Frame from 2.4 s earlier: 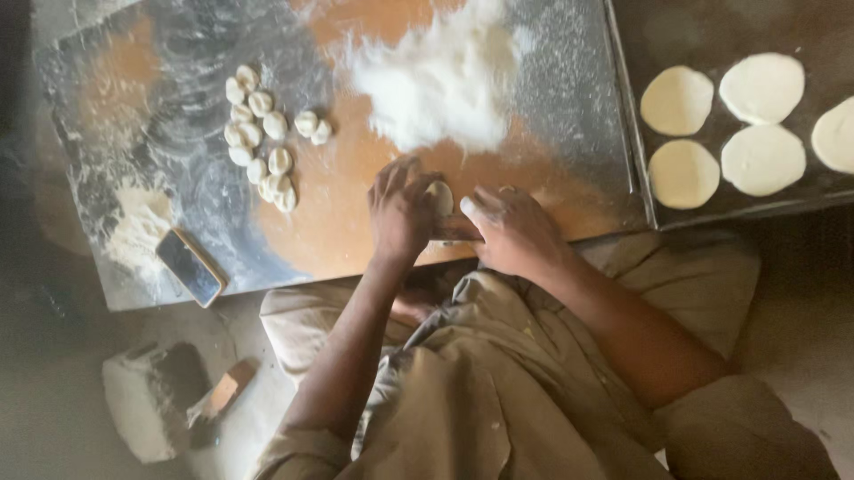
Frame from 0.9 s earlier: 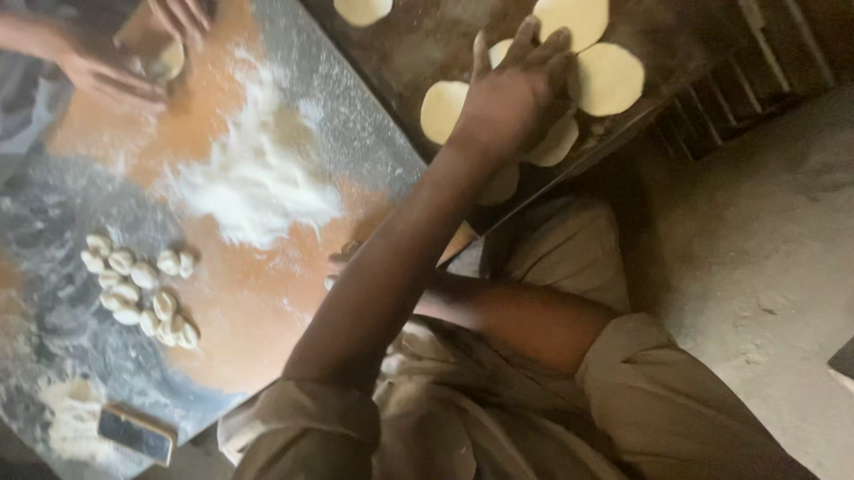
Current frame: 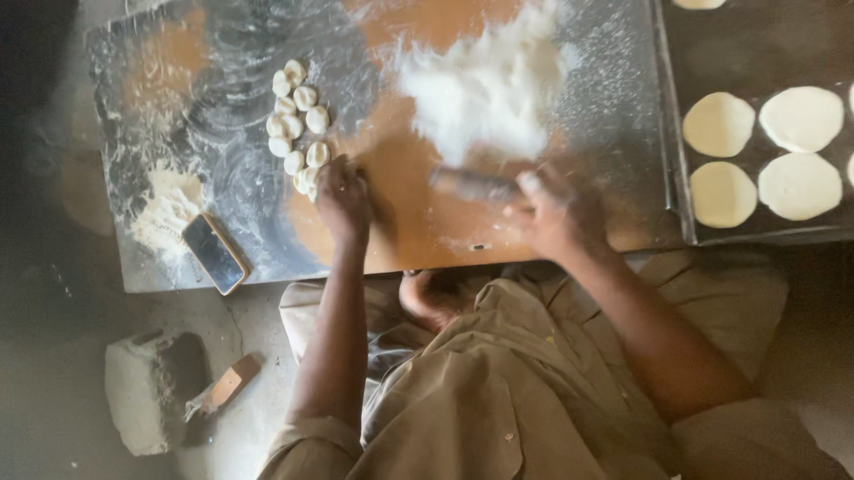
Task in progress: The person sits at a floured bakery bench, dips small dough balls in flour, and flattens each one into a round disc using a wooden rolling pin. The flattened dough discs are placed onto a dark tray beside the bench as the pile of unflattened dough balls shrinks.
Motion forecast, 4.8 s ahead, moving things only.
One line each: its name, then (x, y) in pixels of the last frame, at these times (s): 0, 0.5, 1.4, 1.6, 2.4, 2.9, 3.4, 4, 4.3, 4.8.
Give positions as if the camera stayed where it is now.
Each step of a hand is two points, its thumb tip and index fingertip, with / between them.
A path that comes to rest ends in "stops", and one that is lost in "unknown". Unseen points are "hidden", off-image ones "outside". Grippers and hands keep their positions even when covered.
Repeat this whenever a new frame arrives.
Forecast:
wooden rolling pin: (483, 187) (479, 257) (487, 196) (489, 234) (484, 223) (492, 235) (489, 207) (470, 248) (480, 254) (492, 248)
dough piece: (324, 173) (376, 187) (469, 213) (474, 203) (474, 200) (675, 46) (700, 55) stops
dough piece: hidden (355, 190) (355, 190) (355, 190) (355, 190) (355, 190) (393, 177) (444, 159) (472, 149) (466, 203)
left hand: (356, 165)/(352, 157) (474, 204)/(461, 162) (457, 129)/(451, 112) (465, 192)/(465, 178) (455, 180)/(455, 177) (656, 77)/(660, 65) (390, 162)/(371, 141) (423, 171)/(432, 164) (485, 188)/(474, 147) (478, 232)/(463, 187)
right hand: (510, 209)/(526, 186) (503, 252)/(490, 223) (499, 214)/(512, 188) (509, 243)/(507, 212) (498, 242)/(510, 210) (516, 242)/(501, 219) (516, 216)/(521, 194) (501, 253)/(499, 222) (497, 253)/(494, 226) (507, 254)/(500, 227)

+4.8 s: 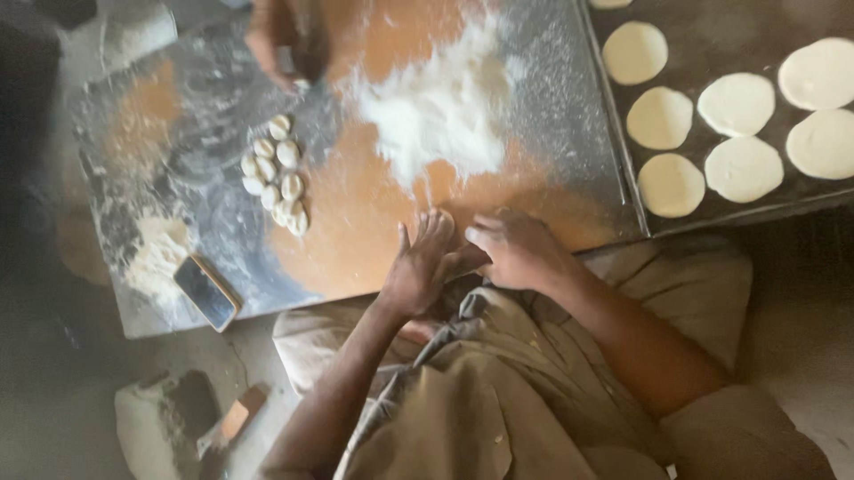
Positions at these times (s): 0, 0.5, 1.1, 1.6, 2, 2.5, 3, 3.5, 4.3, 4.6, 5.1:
wooden rolling pin: (467, 259) (455, 236) (448, 218) (453, 250) (458, 267) (456, 249) (453, 231) (444, 222) (476, 177) (445, 254) (450, 279)
dough piece: (438, 217) (442, 216) (431, 233) (442, 231) (435, 231) (707, 34) (707, 34) (707, 34) hidden hidden hidden
dough piece: hidden hidden hidden hidden hidden hidden hidden (315, 230) (362, 215) (382, 214) (415, 214)
left hand: (452, 244)/(434, 203) (425, 198)/(424, 185) (411, 157)/(408, 159) (438, 229)/(439, 210) (438, 209)/(436, 205) (686, 97)/(698, 56) (328, 198)/(295, 183) (293, 212)/(292, 205) (380, 233)/(357, 209) (381, 193)/(381, 182) (456, 234)/(452, 187)
right hand: (482, 264)/(472, 238) (475, 252)/(477, 221) (458, 234)/(475, 213) (482, 253)/(472, 230) (491, 258)/(473, 242) (471, 254)/(466, 230) (489, 232)/(489, 220) (472, 228)/(478, 201) (495, 207)/(508, 175) (474, 259)/(472, 230) (484, 274)/(462, 242)

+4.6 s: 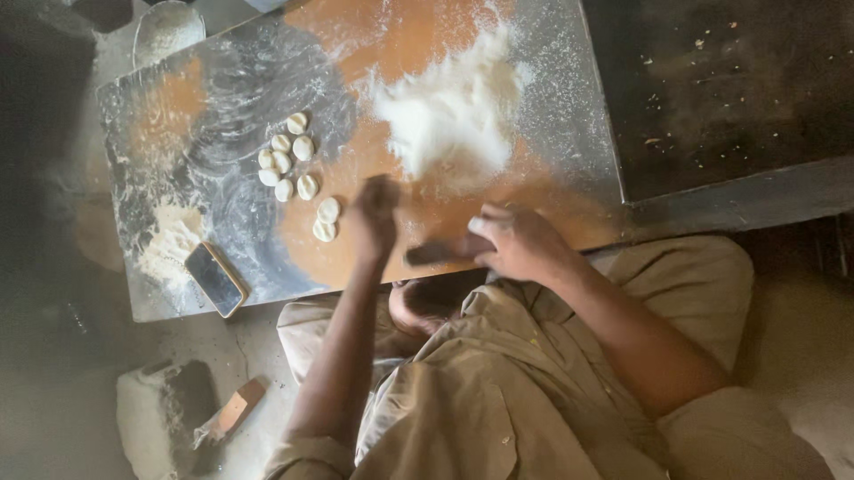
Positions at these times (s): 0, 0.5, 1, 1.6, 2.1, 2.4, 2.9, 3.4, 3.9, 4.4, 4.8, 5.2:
wooden rolling pin: (451, 251) (455, 274) (461, 224) (470, 258) (454, 213) (453, 250) (429, 263) (482, 183) (449, 256) (454, 271) (465, 241) (464, 226)
dough piece: (391, 211) (424, 212) (455, 213) (462, 225) (437, 230) (439, 221) (659, 145) (647, 157) stops
dough piece: (328, 209) (328, 209) (328, 209) (328, 209) (328, 209) (328, 209) (328, 209) (328, 216) (383, 195) (446, 170) (451, 218) (455, 209)
left hand: (392, 190)/(392, 180) (462, 232)/(461, 186) (433, 190)/(402, 153) (453, 211)/(448, 201) (417, 160)/(413, 161) (417, 222)/(420, 207) (625, 173)/(647, 159) (358, 223)/(345, 207) (380, 184)/(388, 169) (462, 216)/(454, 176) (445, 226)/(428, 179) (434, 185)/(424, 166)
right hand: (479, 256)/(478, 228) (488, 271)/(468, 239) (474, 237)/(479, 216) (490, 266)/(481, 235) (462, 232)/(475, 209) (475, 260)/(472, 229) (468, 252)/(469, 242) (503, 203)/(518, 190) (485, 256)/(475, 230) (479, 266)/(477, 245) (478, 250)/(481, 220) (476, 239)/(485, 213)

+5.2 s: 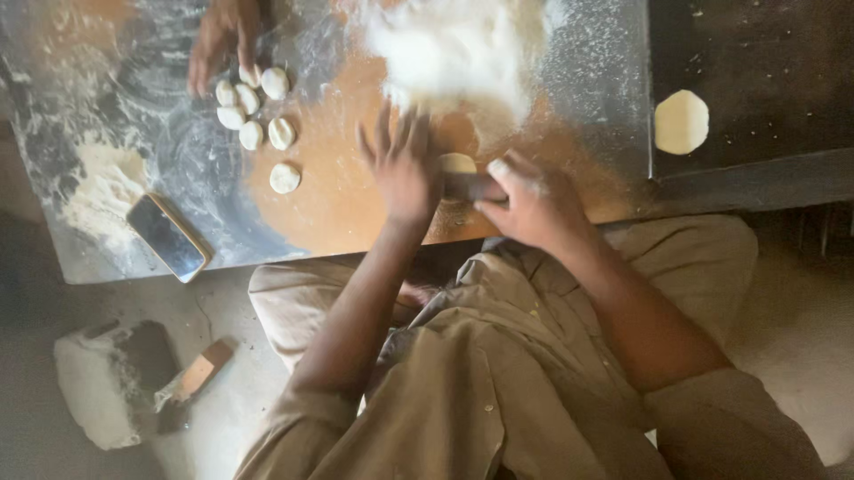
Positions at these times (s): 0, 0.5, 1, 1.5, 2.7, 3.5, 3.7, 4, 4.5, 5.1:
wooden rolling pin: (467, 187) (471, 188) (474, 189) (446, 202) (457, 172) (436, 222) (431, 235) (448, 212) (441, 168) (445, 244)
dough piece: (456, 167) (660, 81) (741, 120) stops
dough piece: (284, 177) (284, 177) (284, 177) (291, 179) (439, 189) (741, 59) (824, 118) (808, 112) stops
dough piece: (282, 132) (282, 132) (282, 132) (282, 132) (282, 132) (282, 132) (282, 132) (282, 132) (300, 156) (430, 134)
left hand: (434, 136)/(424, 113) (622, 112)/(636, 104) (364, 130)/(344, 99) (293, 174)/(296, 164) (425, 108)/(394, 68) (683, 92)/(712, 75) (761, 183)/(803, 129) (411, 82)/(385, 42) (312, 157)/(315, 138) (444, 187)/(435, 139)
right hand: (481, 203)/(493, 174) (489, 216)/(482, 201) (507, 196)/(518, 183) (483, 209)/(487, 186) (472, 191)/(489, 171) (473, 225)/(462, 200) (476, 226)/(466, 197) (489, 217)/(481, 182) (478, 187)/(482, 155) (486, 235)/(465, 207)

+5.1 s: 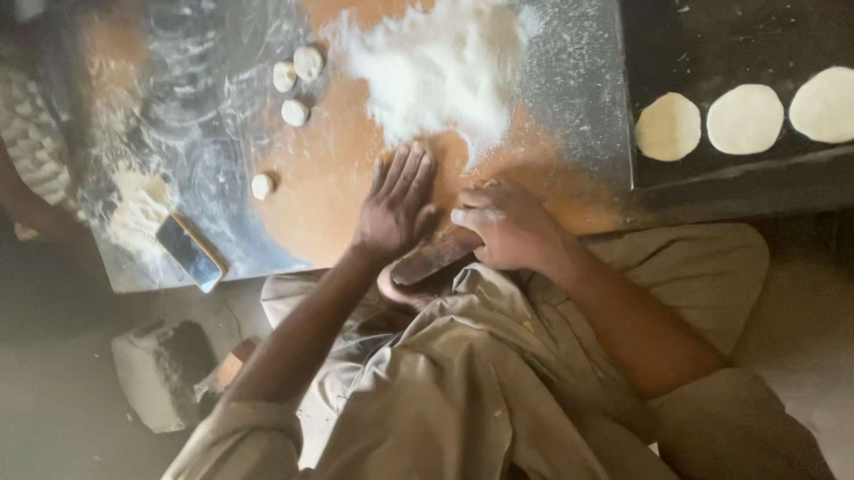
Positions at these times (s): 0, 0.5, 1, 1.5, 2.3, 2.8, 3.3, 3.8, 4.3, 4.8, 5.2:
wooden rolling pin: (438, 256) (445, 196) (451, 227) (407, 238) (430, 189) (441, 252) (447, 203) (455, 227) (451, 209) (447, 190) (441, 175)
dough piece: (418, 148) (435, 177) (430, 190) (678, 60) (673, 54) stops
dough piece: (263, 185) (263, 185) (263, 185) (263, 185) (296, 188) (411, 157) (438, 185) (439, 196) (764, 53) (754, 53) (754, 53)
dough piece: (295, 112) (295, 112) (295, 112) (295, 112) (295, 112) (295, 112) (295, 112) (295, 112) (295, 112) (308, 148) (319, 176)
left hand: (434, 200)/(424, 152) (417, 145)/(380, 103) (416, 184)/(416, 171) (648, 118)/(660, 68) (305, 194)/(312, 179) (424, 200)/(411, 155) (422, 160)/(384, 114) (425, 193)/(421, 172) (699, 99)/(737, 63) (334, 134)/(306, 114) (331, 182)/(334, 169)
right hand: (479, 245)/(456, 218) (458, 216)/(469, 186) (469, 233)/(464, 197) (472, 232)/(465, 212) (462, 204)/(469, 174) (481, 252)/(462, 218) (462, 223)/(466, 191) (483, 231)/(473, 201) (484, 229)/(466, 211) (483, 204)/(490, 174) (477, 198)/(484, 165)

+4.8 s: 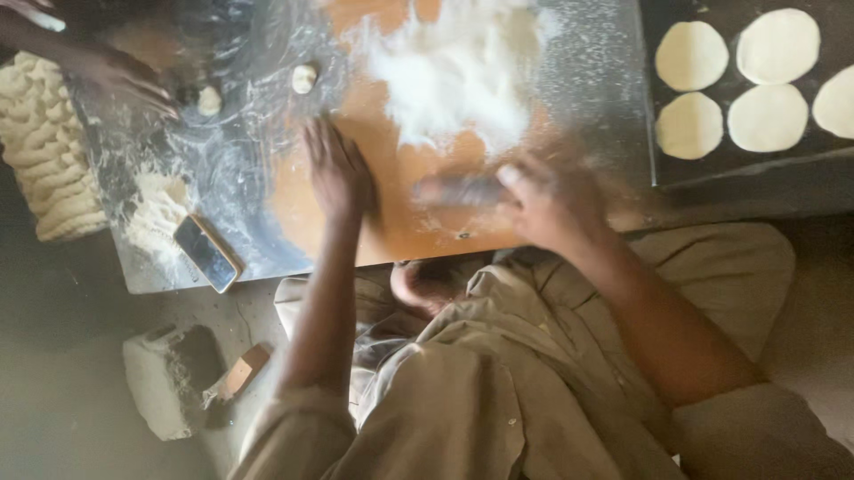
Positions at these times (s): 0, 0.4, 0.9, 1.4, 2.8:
wooden rolling pin: (464, 191) (459, 175) (463, 255) (472, 213) hidden
dough piece: (327, 148) (336, 176) (398, 180) (457, 184) hidden
left hand: (352, 136)/(325, 116) (347, 183)/(351, 170) (466, 195)/(453, 149) (444, 181)/(415, 137) (698, 143)/(723, 98)
right hand: (502, 204)/(509, 175) (495, 199)/(502, 165) (501, 245)/(484, 220) (489, 225)/(492, 196) (483, 229)/(476, 209)

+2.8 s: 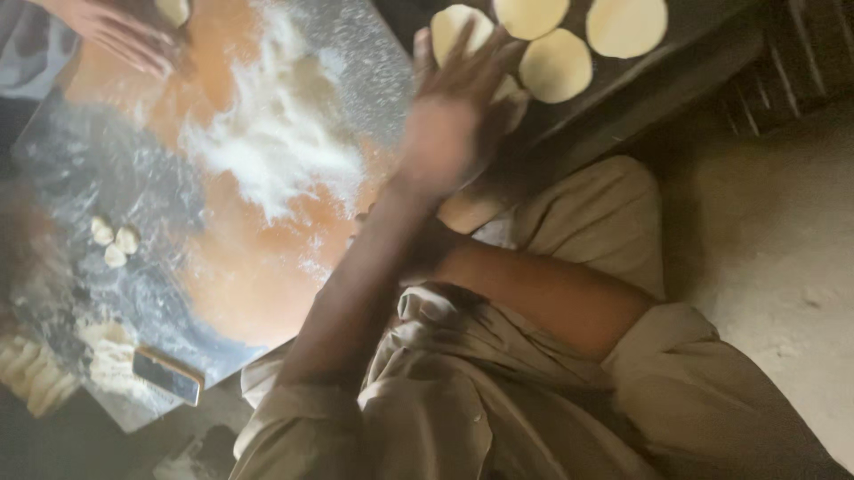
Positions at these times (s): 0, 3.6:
right hand: (375, 257)/(361, 242) (356, 221)/(351, 184)

